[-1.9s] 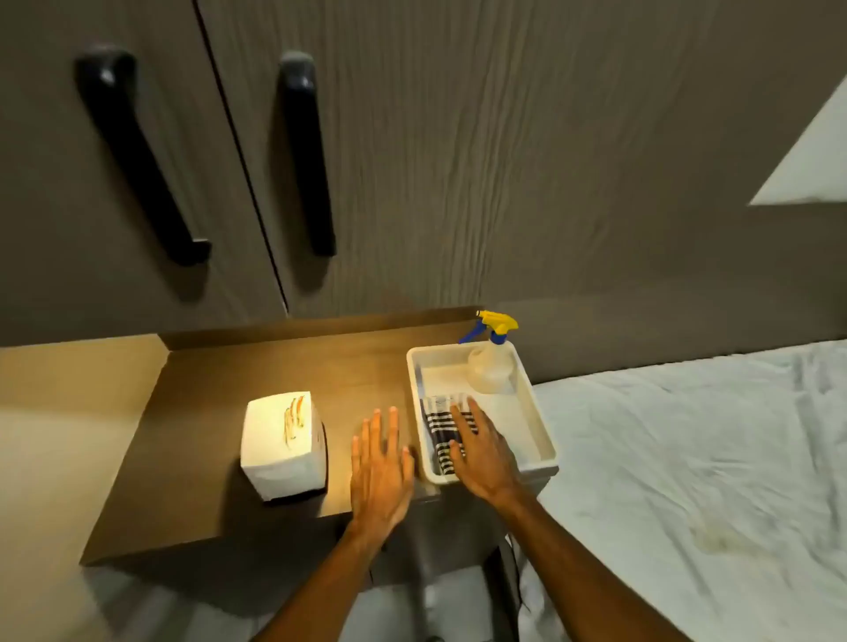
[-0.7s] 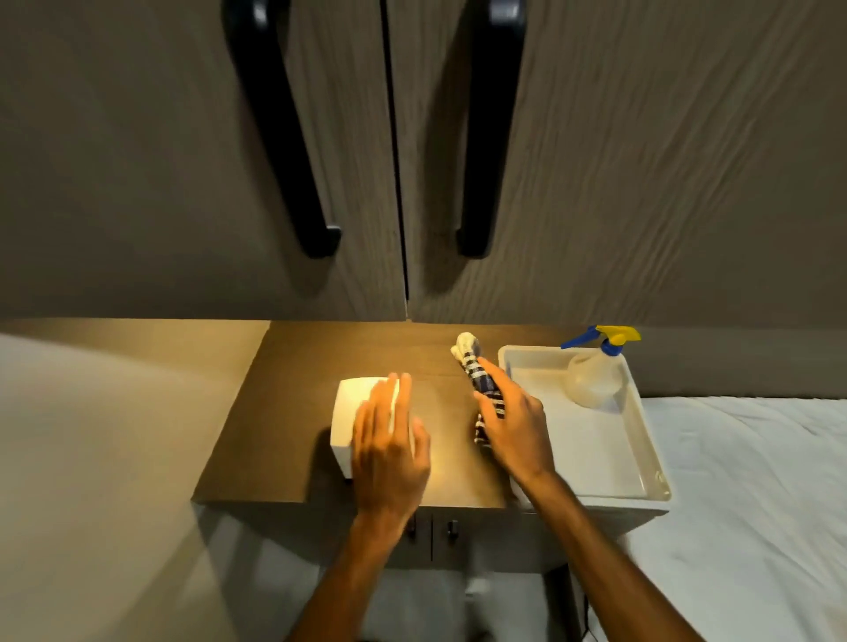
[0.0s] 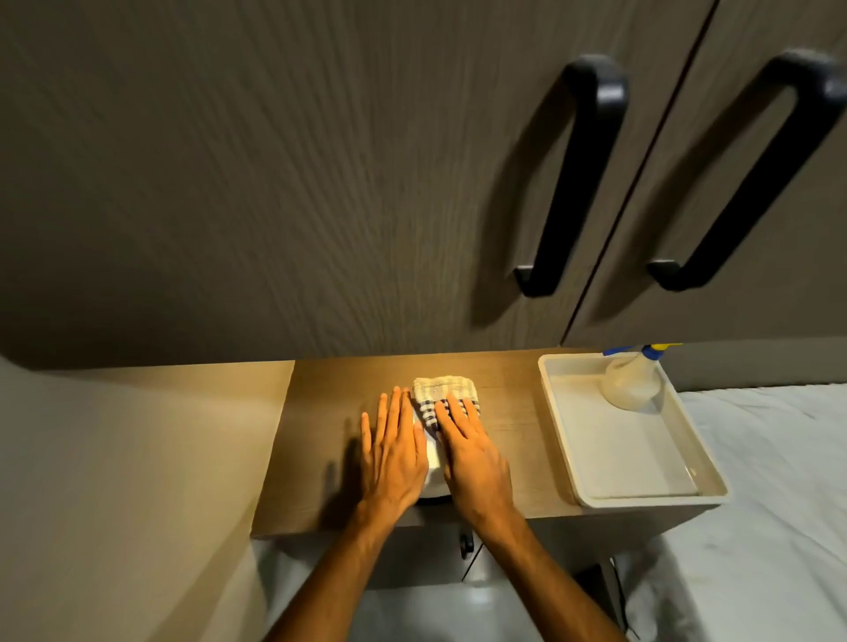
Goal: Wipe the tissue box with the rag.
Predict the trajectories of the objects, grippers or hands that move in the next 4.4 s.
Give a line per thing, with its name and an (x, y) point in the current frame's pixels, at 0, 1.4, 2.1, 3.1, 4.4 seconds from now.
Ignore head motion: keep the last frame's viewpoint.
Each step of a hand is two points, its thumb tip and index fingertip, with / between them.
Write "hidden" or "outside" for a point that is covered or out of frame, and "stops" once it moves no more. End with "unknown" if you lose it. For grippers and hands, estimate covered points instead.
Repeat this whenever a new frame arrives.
right hand: (439, 445)/(445, 398) (436, 461)/(450, 410) (444, 430)/(450, 383) (435, 461)/(444, 410) (429, 463)/(438, 410)

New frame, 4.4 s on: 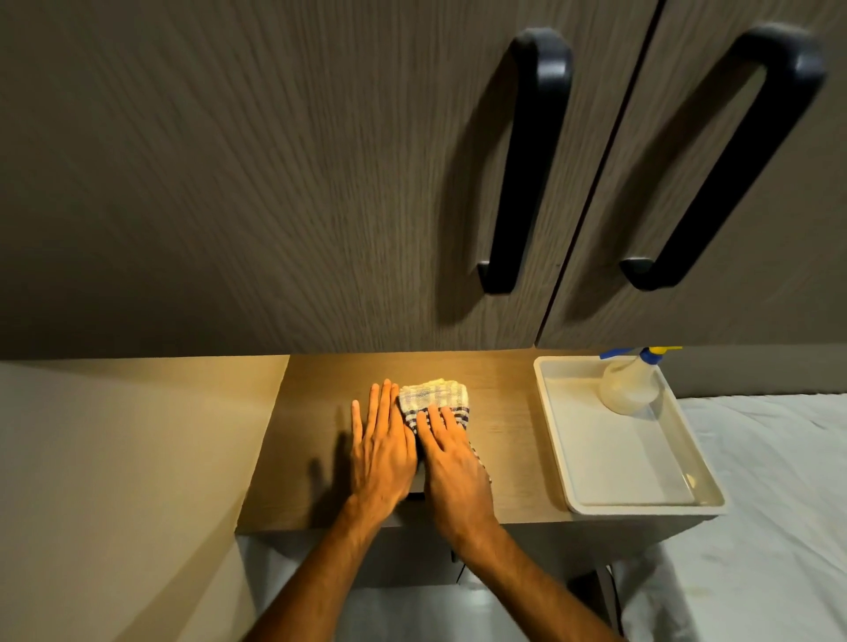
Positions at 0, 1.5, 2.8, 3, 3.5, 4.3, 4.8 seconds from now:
striped checkered rag: (435, 412) (467, 450) (465, 433) (461, 425) (458, 410) (480, 466) (487, 441)
left hand: (410, 426)/(396, 394) (448, 411)/(429, 383) (444, 411)/(430, 379) (450, 409)/(435, 377) (455, 410)/(438, 381) (450, 411)/(434, 382) (446, 412)/(434, 382)
right hand: (414, 464)/(425, 411) (472, 447)/(464, 435) (471, 439)/(467, 423) (470, 430)/(462, 415) (467, 413)/(461, 397) (489, 480)/(488, 455) (486, 490)/(489, 445)

